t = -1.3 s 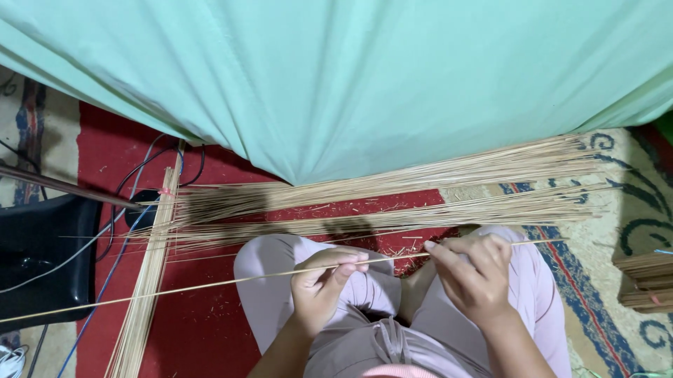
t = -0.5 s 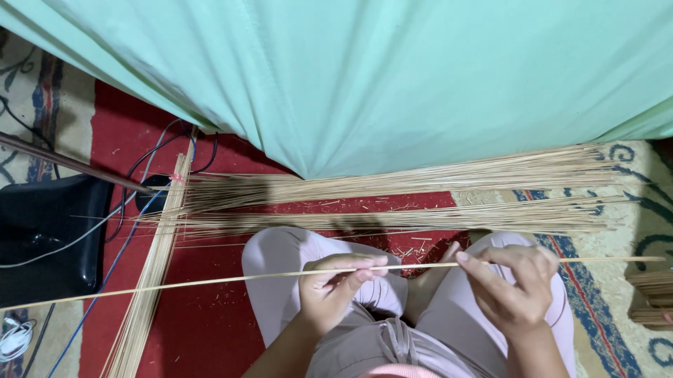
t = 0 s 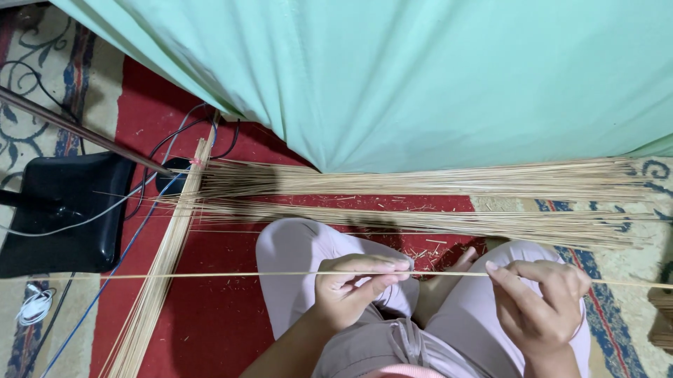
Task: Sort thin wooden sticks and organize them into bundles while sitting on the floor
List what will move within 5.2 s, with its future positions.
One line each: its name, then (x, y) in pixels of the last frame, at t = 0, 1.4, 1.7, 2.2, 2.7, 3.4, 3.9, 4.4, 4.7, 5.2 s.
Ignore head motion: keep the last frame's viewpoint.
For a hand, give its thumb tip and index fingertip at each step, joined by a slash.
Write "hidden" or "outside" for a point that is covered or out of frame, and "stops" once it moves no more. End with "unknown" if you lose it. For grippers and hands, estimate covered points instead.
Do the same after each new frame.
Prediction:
single thin wooden stick: (352, 273) (330, 280) (324, 277) (333, 276) (352, 260) (383, 238) (418, 225) hidden hidden hidden
small loose bundle of thin wooden sticks: (394, 220) (394, 220) (394, 220) (394, 220) (394, 220) (394, 220) (394, 220) (394, 220) (406, 222) (419, 225)
left hand: (394, 283)/(392, 268) (419, 288)/(415, 272) (427, 288)/(424, 275) (426, 288)/(423, 272) (396, 274)/(397, 260) (364, 244)/(367, 230) (186, 211)/(188, 204) (343, 227)/(342, 191) (371, 227)/(367, 226) (370, 197)/(369, 191)
right hand: (496, 268)/(492, 268) (449, 281)/(454, 269) (440, 283)/(440, 270) (446, 285)/(445, 273) (468, 270)/(468, 267) (518, 266)/(508, 248) (593, 264)/(586, 247) (450, 233)/(444, 223) (439, 228)/(437, 225) (464, 198)/(459, 192)

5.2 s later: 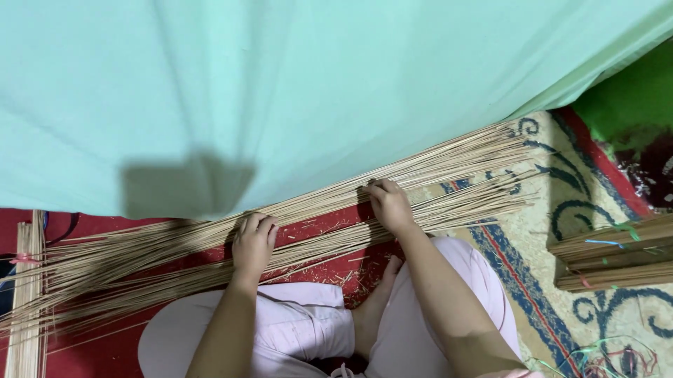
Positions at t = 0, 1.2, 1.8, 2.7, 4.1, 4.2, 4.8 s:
single thin wooden stick: hidden hidden (299, 243) (325, 300) (326, 277) (328, 273) hidden
left hand: (278, 229)/(275, 223) (258, 215)/(259, 211) (217, 263)/(240, 255) (286, 314)/(274, 330) (249, 315)/(244, 307) (198, 325)/(196, 311) (300, 267)/(291, 231)
right hand: (372, 197)/(365, 192) (444, 176)/(486, 168) (415, 241)/(408, 233) (410, 273)/(408, 264) (441, 247)/(433, 238) (459, 234)/(453, 227) (388, 221)/(384, 215)

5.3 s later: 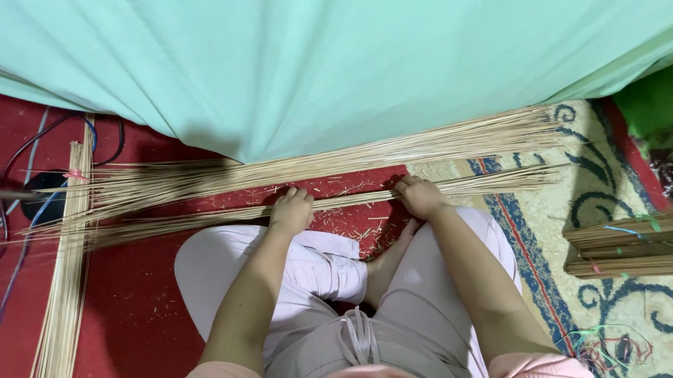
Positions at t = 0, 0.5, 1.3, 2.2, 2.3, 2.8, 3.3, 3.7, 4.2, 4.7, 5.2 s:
right hand: (402, 199)/(399, 189) (408, 193)/(402, 181) (411, 192)/(404, 181) (408, 204)/(405, 197) (406, 202)/(403, 196) (411, 200)/(406, 183) (417, 193)/(409, 177) (418, 198)/(409, 185) (418, 199)/(409, 184) (416, 200)/(407, 185) (412, 202)/(407, 189)

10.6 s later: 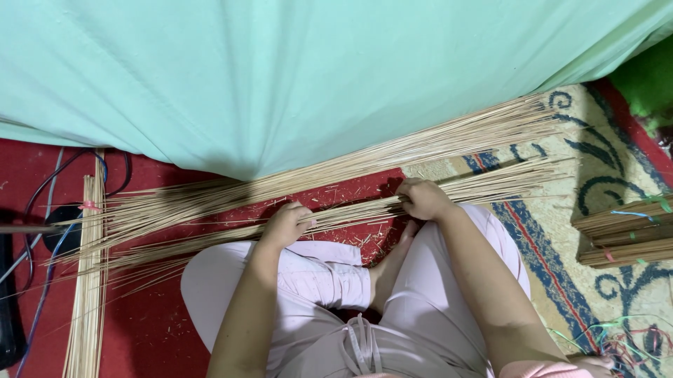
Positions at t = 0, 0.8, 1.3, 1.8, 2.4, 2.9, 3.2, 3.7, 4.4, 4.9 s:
right hand: (404, 205)/(400, 196) (400, 209)/(399, 197) (400, 207)/(399, 198) (398, 209)/(397, 196) (402, 205)/(396, 194) (407, 204)/(398, 192) (406, 203)/(399, 192) (406, 203)/(398, 190) (405, 204)/(403, 193) (410, 196)/(409, 185)

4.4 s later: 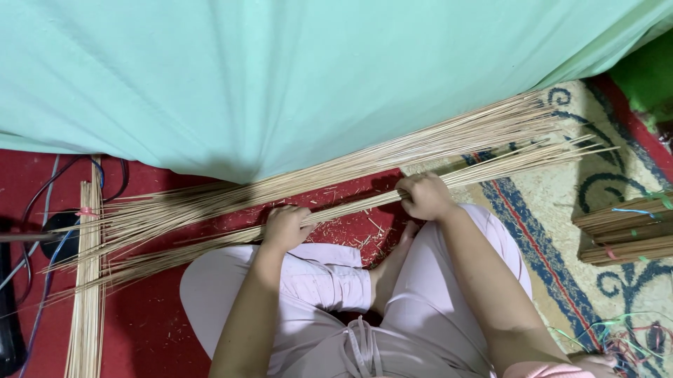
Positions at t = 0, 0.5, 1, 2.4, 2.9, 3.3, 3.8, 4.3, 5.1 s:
small loose bundle of thin wooden sticks: (349, 208) (350, 203) (359, 208) (347, 194) (347, 212) stops
left hand: (312, 229)/(310, 217) (301, 225)/(298, 214) (253, 238)/(246, 233) (314, 219)/(313, 195) (308, 229)/(308, 219) stops
right hand: (403, 203)/(402, 192) (409, 195)/(407, 184) (447, 202)/(447, 186) (396, 187)/(388, 183) (412, 201)/(400, 191) (410, 204)/(398, 190) (407, 205)/(399, 193) (408, 205)/(398, 193) (402, 211)/(398, 196)

